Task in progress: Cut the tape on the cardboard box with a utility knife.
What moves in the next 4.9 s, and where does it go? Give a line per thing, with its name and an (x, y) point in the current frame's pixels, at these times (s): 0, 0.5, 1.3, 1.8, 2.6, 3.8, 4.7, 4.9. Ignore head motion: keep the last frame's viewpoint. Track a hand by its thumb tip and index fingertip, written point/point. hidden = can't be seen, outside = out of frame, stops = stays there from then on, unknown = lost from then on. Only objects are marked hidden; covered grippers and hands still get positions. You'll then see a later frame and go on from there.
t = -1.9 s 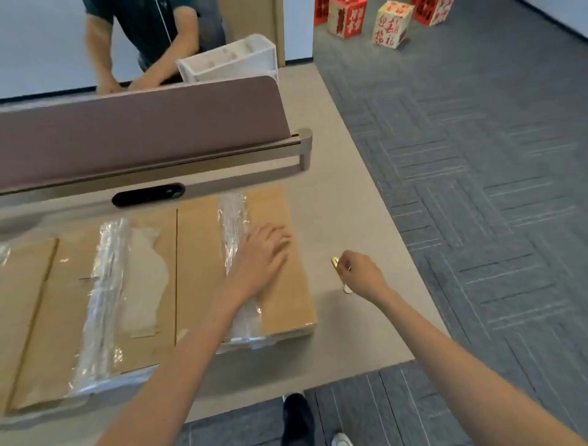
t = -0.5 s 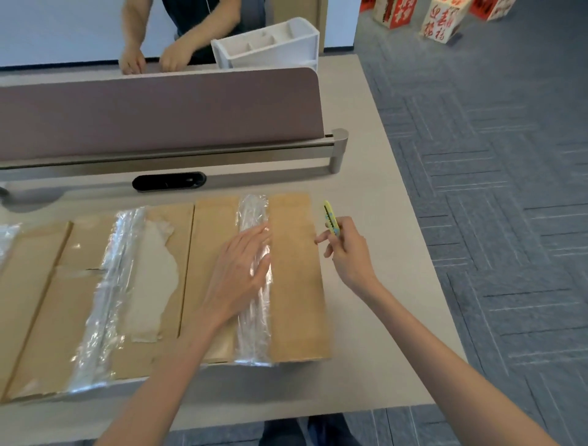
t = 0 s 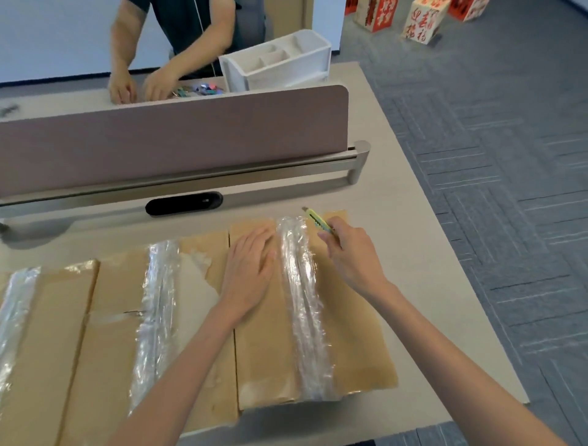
yellow utility knife: (320, 222) (301, 227) (295, 221) (294, 233) (303, 291) (321, 382) (325, 424) (327, 428)
left hand: (271, 247)/(272, 229) (270, 237)/(270, 218) (270, 238)/(271, 222) (271, 237)/(272, 222) (273, 238)/(272, 215) (282, 323)/(285, 286) stops
right hand: (323, 229)/(323, 230) (306, 231)/(295, 215) (300, 224)/(296, 216) (299, 237)/(296, 229) (311, 294)/(306, 281) (328, 387)/(323, 372) (335, 435)/(327, 407) (336, 443)/(328, 411)

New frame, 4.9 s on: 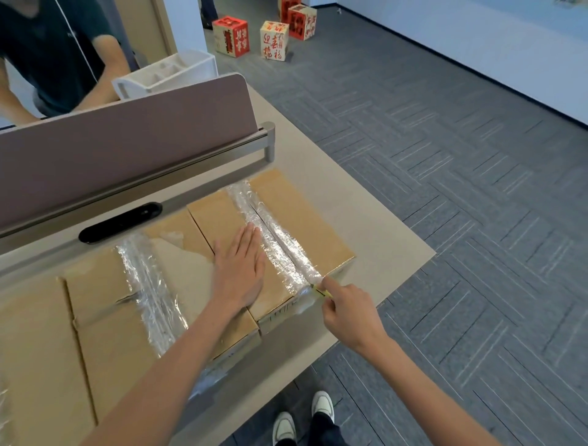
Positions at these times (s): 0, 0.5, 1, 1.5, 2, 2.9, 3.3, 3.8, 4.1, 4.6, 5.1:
yellow utility knife: (322, 292) (332, 301) (307, 302) (307, 296) (310, 295) (318, 294) (326, 292) (339, 293) (335, 291) (327, 292) (326, 294)
left hand: (262, 250)/(254, 225) (286, 294)/(277, 258) (281, 302)/(274, 269) (280, 302)/(275, 268) (281, 302)/(276, 270) (281, 302)/(277, 271) (281, 303)/(277, 271) (301, 286)/(301, 261) (299, 269)/(312, 252) stops
right hand: (331, 295)/(318, 284) (334, 303)/(329, 297) (308, 300)/(312, 300) (311, 294)/(321, 301) (315, 297)/(324, 301) (323, 294)/(332, 297) (330, 298)/(338, 300) (349, 288)/(338, 294) (345, 285)/(335, 293) (337, 288)/(328, 296) (335, 289)/(327, 297)

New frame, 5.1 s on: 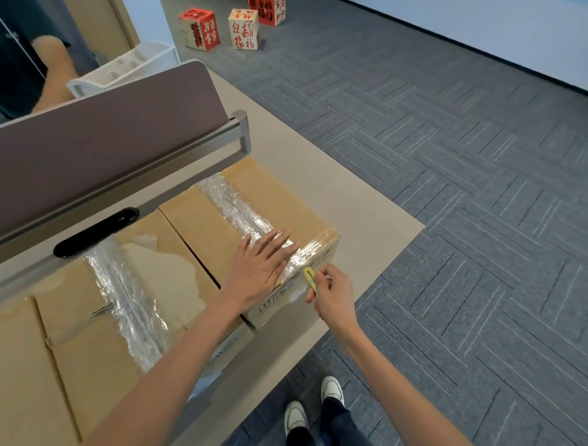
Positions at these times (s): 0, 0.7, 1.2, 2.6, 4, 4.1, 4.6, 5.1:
yellow utility knife: (311, 280) (314, 280) (285, 219) (201, 171) (210, 169) (214, 167) (207, 154) (213, 153)
taped cardboard box: (249, 232) (247, 233) (245, 234) (239, 211) (240, 211) (239, 211) (241, 209) (245, 216)
left hand: (282, 259)/(294, 242) (280, 257)/(291, 238) (250, 231)/(251, 234) (201, 181)/(190, 184) (203, 184)/(192, 186) (204, 185)/(192, 186) (190, 176)/(192, 181) (187, 178)/(192, 181)
right hand: (321, 273)/(313, 282) (321, 275)/(316, 286) (293, 213)/(290, 224) (204, 166)/(204, 169) (213, 163)/(213, 168) (215, 161)/(216, 166) (212, 154)/(209, 153) (215, 153)/(213, 151)

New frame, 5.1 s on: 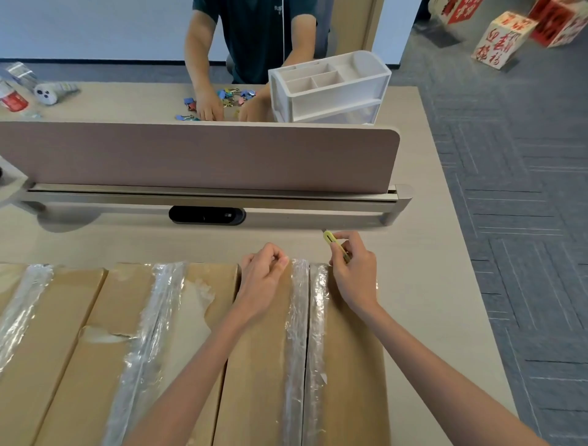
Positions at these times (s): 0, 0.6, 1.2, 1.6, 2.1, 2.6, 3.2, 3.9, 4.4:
yellow utility knife: (333, 241) (327, 255) (321, 264) (320, 259) (340, 243) (337, 248) (330, 246) (380, 236) (415, 308)
taped cardboard box: (305, 354) (304, 372) (289, 369) (291, 362) (295, 361) (297, 353) (298, 350) (298, 353) (300, 355)
left hand: (284, 256)/(285, 265) (259, 242)/(262, 258) (199, 259)/(195, 241) (197, 265)/(191, 240) (304, 270)/(294, 280) (322, 285)/(308, 302) (321, 289)/(304, 306) (317, 289)/(306, 303) (317, 287)/(302, 306)
right hand: (334, 243)/(334, 239) (333, 245)/(331, 244) (337, 255)/(333, 244) (338, 256)/(333, 244) (348, 247)/(349, 240) (336, 258)/(341, 258) (327, 256)/(335, 256) (386, 251)/(384, 239) (427, 337)/(415, 311)

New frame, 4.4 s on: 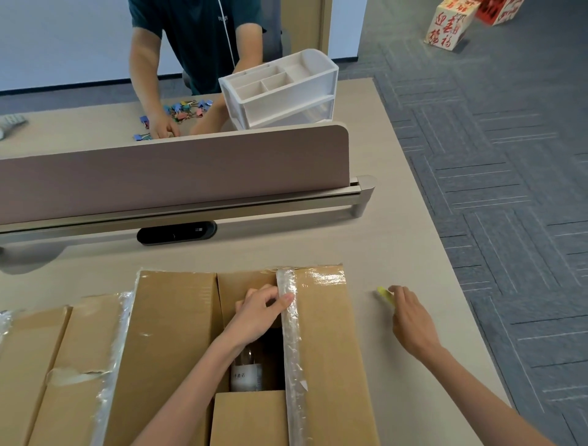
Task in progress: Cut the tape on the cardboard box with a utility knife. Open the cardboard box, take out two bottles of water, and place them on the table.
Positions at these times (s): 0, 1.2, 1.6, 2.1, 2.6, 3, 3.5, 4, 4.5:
yellow utility knife: (385, 295) (440, 349) (440, 349) (440, 349) (440, 349) (440, 349) hidden hidden hidden
taped cardboard box: (280, 360) (300, 376) (305, 379) (286, 375) (288, 371) (289, 358) (285, 362) stops
left hand: (289, 290)/(278, 311) (352, 313)/(376, 287) (357, 337)/(378, 290) (328, 341)/(331, 307) (282, 273)/(306, 254) (264, 271)/(265, 230) (257, 273)/(254, 266) (260, 270)/(253, 273) (256, 281)/(257, 257)
right hand: (407, 320)/(392, 297) (438, 291)/(428, 294) (422, 334)/(422, 326) (378, 333)/(371, 323) (358, 311)/(358, 288) (339, 294)/(339, 250) (318, 269)/(320, 264) (318, 263)/(328, 268) (322, 283)/(321, 263)

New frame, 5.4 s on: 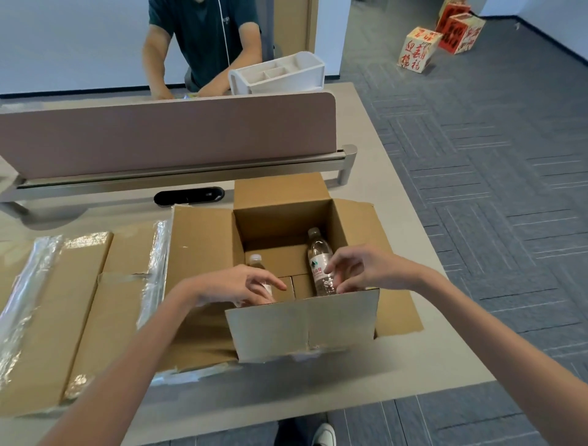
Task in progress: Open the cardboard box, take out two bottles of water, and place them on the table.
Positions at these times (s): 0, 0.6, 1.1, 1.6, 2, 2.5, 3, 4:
taped cardboard box: (296, 274) (297, 293) (295, 283) (295, 282) (295, 282) (294, 286) stops
water bottle with white label: (260, 287) (260, 287) (260, 287) (260, 287) (260, 287) (260, 287) (259, 290) (274, 297)
water bottle with red and white label: (322, 264) (322, 264) (322, 264) (322, 264) (322, 264) (322, 264) (323, 268) (313, 273)
left hand: (275, 300)/(286, 288) (288, 364)/(288, 341) (294, 354)/(281, 355) (288, 363)/(279, 359) (265, 367)/(277, 354) (293, 354)/(286, 334) (276, 308)/(257, 280) (284, 297)/(262, 265)
right hand: (337, 289)/(328, 274) (339, 369)/(329, 335) (318, 352)/(337, 344) (326, 349)/(340, 339) (339, 344)/(346, 336) (332, 332)/(332, 315) (324, 291)/(336, 270) (303, 273)/(319, 262)

